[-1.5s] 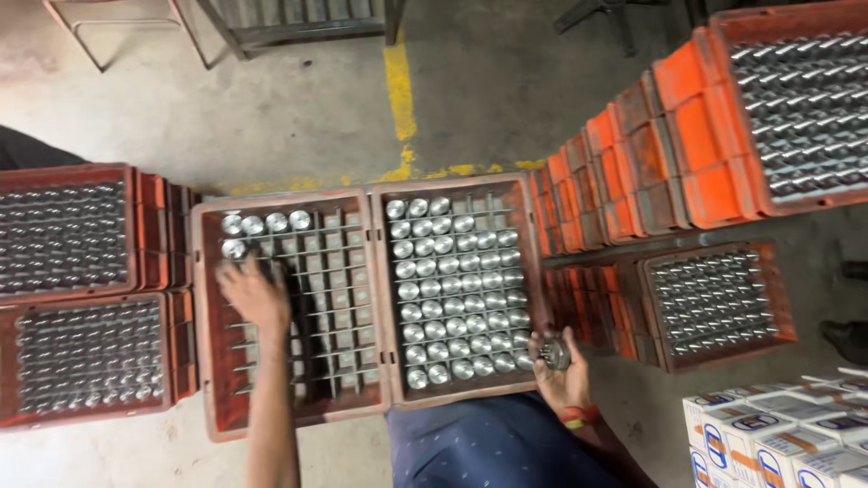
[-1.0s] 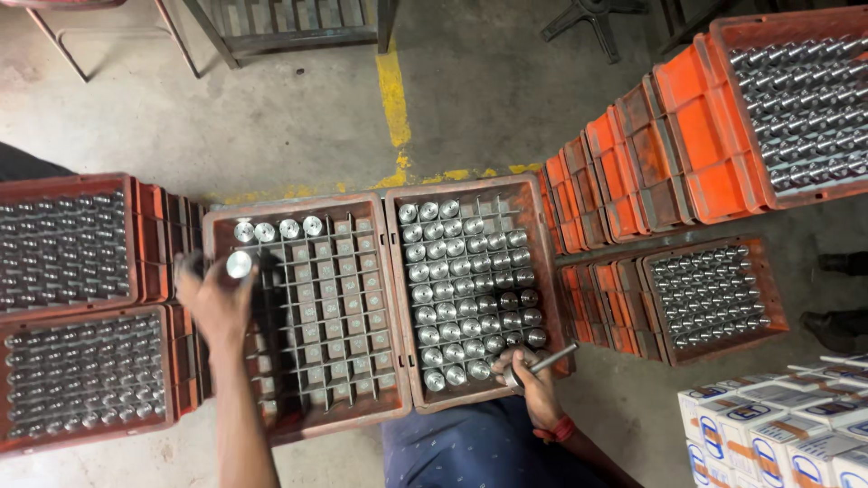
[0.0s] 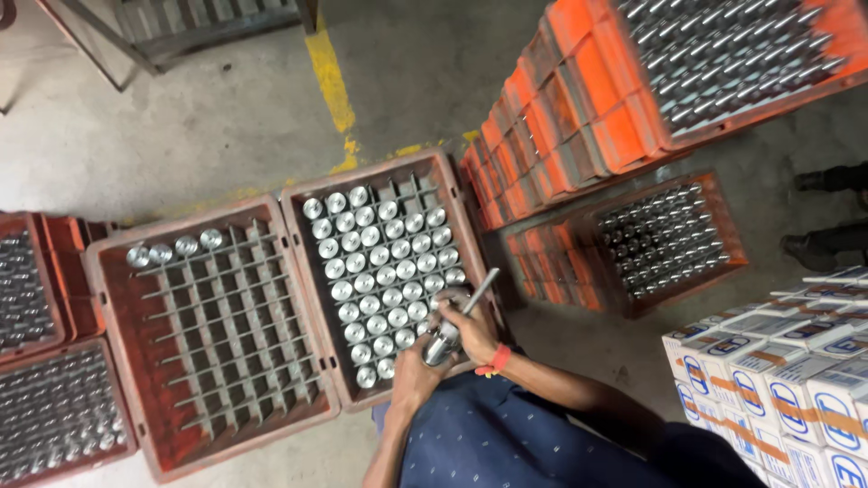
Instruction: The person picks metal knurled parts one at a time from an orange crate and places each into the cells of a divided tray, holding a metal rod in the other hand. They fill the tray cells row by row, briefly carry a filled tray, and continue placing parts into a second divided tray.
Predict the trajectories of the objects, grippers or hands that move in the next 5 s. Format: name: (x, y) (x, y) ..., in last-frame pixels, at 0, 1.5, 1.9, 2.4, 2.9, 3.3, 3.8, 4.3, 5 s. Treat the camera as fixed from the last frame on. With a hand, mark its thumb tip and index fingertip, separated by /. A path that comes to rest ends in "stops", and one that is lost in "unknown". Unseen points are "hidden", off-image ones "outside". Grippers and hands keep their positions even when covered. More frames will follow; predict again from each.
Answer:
metal rod with ring gauge head: (464, 309) (492, 349) (439, 327) (438, 330) (513, 304) (528, 325) (503, 351) (469, 346) (448, 338)
knurled metal part: (437, 350) (382, 194) stops
knurled metal part: (210, 240) (196, 259) (347, 346) (423, 367) (397, 221) (412, 207) stops
knurled metal part: (186, 247) (186, 247) (186, 247) (186, 247) (186, 247) (186, 247) (195, 249) (247, 340) (432, 377)
left hand: (452, 355)/(432, 326) (217, 267)/(178, 256) (370, 339)/(359, 344) (440, 373)/(424, 358) (405, 228)/(387, 203) (343, 253)/(333, 247) (217, 239)/(174, 236) (276, 320)/(280, 314) (449, 383)/(426, 357)
right hand: (442, 302)/(438, 297) (479, 335)/(467, 342) (416, 326)/(410, 319) (410, 338)/(404, 334) (494, 291)/(492, 284) (519, 306)/(504, 308) (493, 335)/(476, 345) (453, 339)/(442, 336) (419, 341)/(413, 336)

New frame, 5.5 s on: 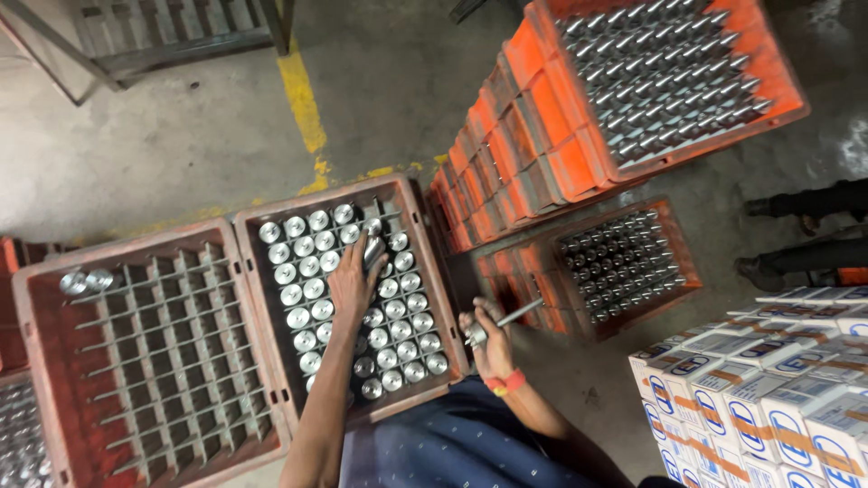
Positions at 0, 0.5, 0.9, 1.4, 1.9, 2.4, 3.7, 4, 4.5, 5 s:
metal rod with ring gauge head: (498, 324) (506, 340) (466, 360) (449, 380) (399, 352) (452, 321) (481, 370) (477, 383) (401, 357) (400, 358)
knurled metal part: (373, 244) (390, 220) stops
knurled metal part: (99, 279) (99, 279) (99, 279) (73, 338) (375, 398) (396, 361) (362, 206) stops
knurled metal part: (73, 283) (73, 283) (73, 283) (73, 283) (73, 283) (73, 283) (86, 274) (27, 363) (307, 458) (377, 415)
left hand: (386, 256)/(366, 230) (296, 261)/(289, 250) (137, 278)/(81, 261) (102, 333)/(58, 334) (392, 398)/(378, 384) (418, 365)/(398, 342) (112, 266)/(67, 270) (71, 360)/(35, 359) (346, 449)/(321, 433) (392, 414)/(382, 399)
right hand: (479, 308)/(476, 300) (503, 318)/(489, 318) (465, 337)/(447, 350) (436, 362)/(423, 367) (374, 349)/(369, 348) (440, 305)/(430, 308) (475, 351)/(461, 348) (469, 362)/(455, 360) (384, 349)/(372, 354) (377, 352)/(363, 360)

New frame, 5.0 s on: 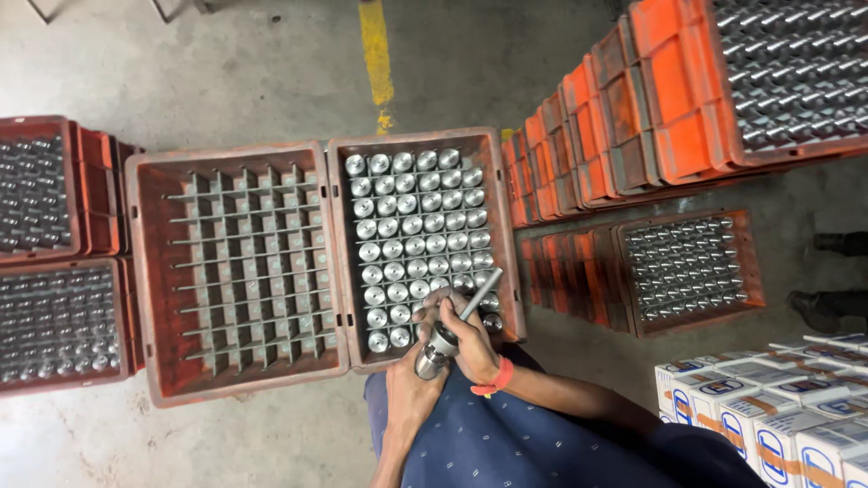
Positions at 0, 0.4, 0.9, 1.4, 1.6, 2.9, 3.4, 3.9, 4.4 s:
metal rod with ring gauge head: (465, 312) (496, 329) (592, 311) (569, 331) (545, 357) hidden hidden hidden hidden
knurled metal part: (431, 362) (463, 358) (432, 185) (459, 158) (459, 158) hidden hidden hidden hidden
orange divided crate: (422, 247) (422, 247) (422, 247) (422, 247) (422, 247) (462, 284) (555, 337) (664, 332) (710, 301)
left hand: (445, 364)/(435, 349) (474, 370)/(464, 355) (444, 191)/(422, 166) (421, 255)/(416, 245) (416, 368)/(400, 360) (479, 347)/(471, 335) (508, 355)/(497, 349) (571, 325)/(562, 325) (617, 314)/(604, 317)
right hand: (445, 301)/(429, 307) (473, 320)/(458, 325) (593, 287)/(577, 283) (571, 310)/(550, 312) (531, 343)/(513, 364) (489, 356)/(469, 356) (596, 372)/(602, 381) (702, 364)/(705, 361) (754, 307)/(757, 300)

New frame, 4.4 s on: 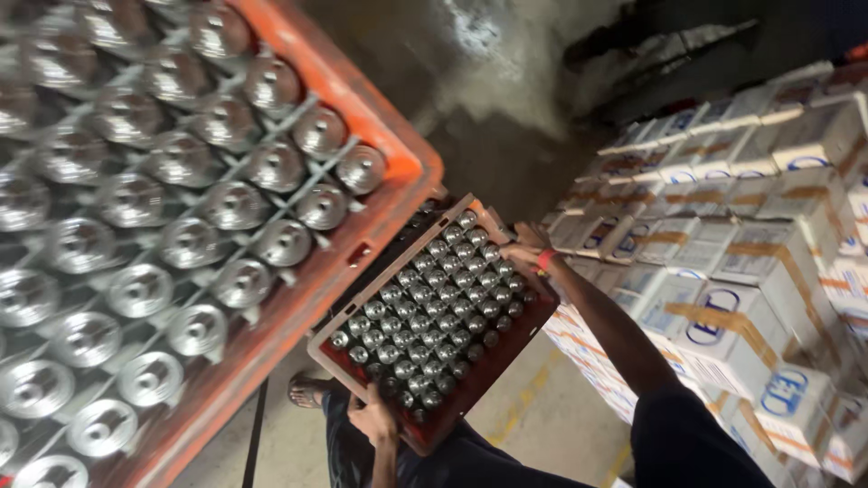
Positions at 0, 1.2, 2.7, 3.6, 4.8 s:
metal rod with ring gauge head: hidden outside hidden (216, 440) outside
orange divided crate: (434, 320) (417, 284) stops
orange divided crate: hidden hidden outside (109, 445) outside
left hand: (370, 372)/(368, 372) outside outside outside outside
right hand: (498, 256)/(502, 235) outside outside (183, 445)/(206, 410) outside

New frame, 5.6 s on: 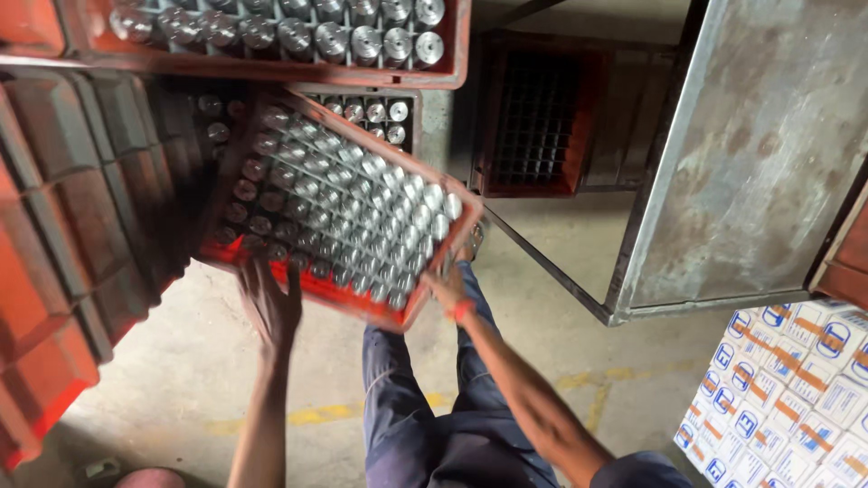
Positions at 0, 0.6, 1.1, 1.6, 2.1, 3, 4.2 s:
metal rod with ring gauge head: hidden hidden (590, 415) (686, 342) (675, 362) (756, 346) outside
orange divided crate: (339, 206) (425, 305) (420, 393) (579, 317) (691, 210) (784, 172) (802, 165)
left hand: (295, 262)/(266, 244) (340, 255)/(338, 250) (298, 396)/(290, 386) (480, 269)/(447, 267) (781, 70)/(725, 50) (741, 236)/(743, 175) (797, 256)/(740, 238)
right hand: (413, 259)/(430, 243) (485, 343)/(498, 342) (579, 433)/(578, 393) (667, 353)/(669, 333) (654, 339)/(648, 336) (777, 318)/(741, 315) outside

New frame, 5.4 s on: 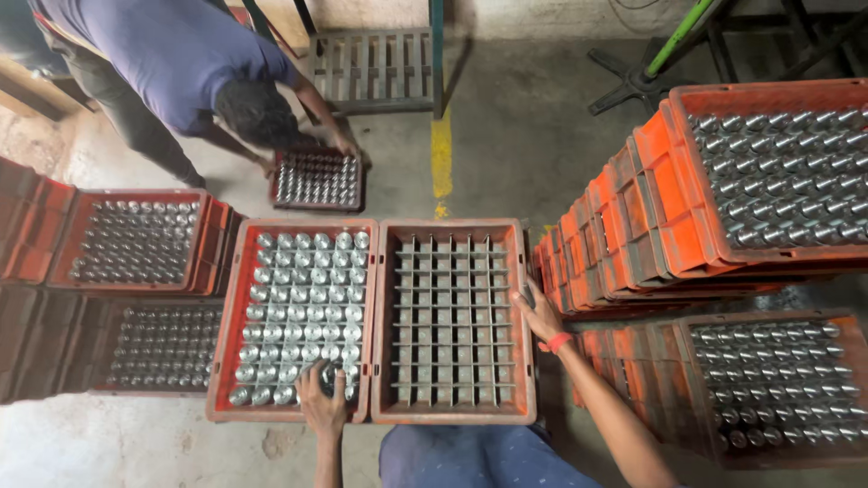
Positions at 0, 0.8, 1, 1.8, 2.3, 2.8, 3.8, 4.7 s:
metal rod with ring gauge head: (529, 297) (535, 301) (552, 309) (465, 447) (478, 448) (504, 400) (517, 381) (495, 400)
knurled metal part: hidden hidden hidden (374, 417) (367, 416) (443, 437) (451, 418) (408, 407)
left hand: (341, 367)/(326, 356) (352, 371)/(342, 364) (351, 381)/(344, 372) (366, 428)/(378, 407) (357, 434)/(366, 409) (458, 439)/(447, 433) (462, 430)/(447, 403) (356, 401)/(345, 378)
right hand: (505, 287)/(521, 264) (507, 286)/(528, 265) (545, 278)/(560, 266) (457, 426)/(440, 427) (466, 424)/(453, 431) (483, 389)/(480, 379) (498, 365)/(496, 355) (487, 375)/(473, 388)

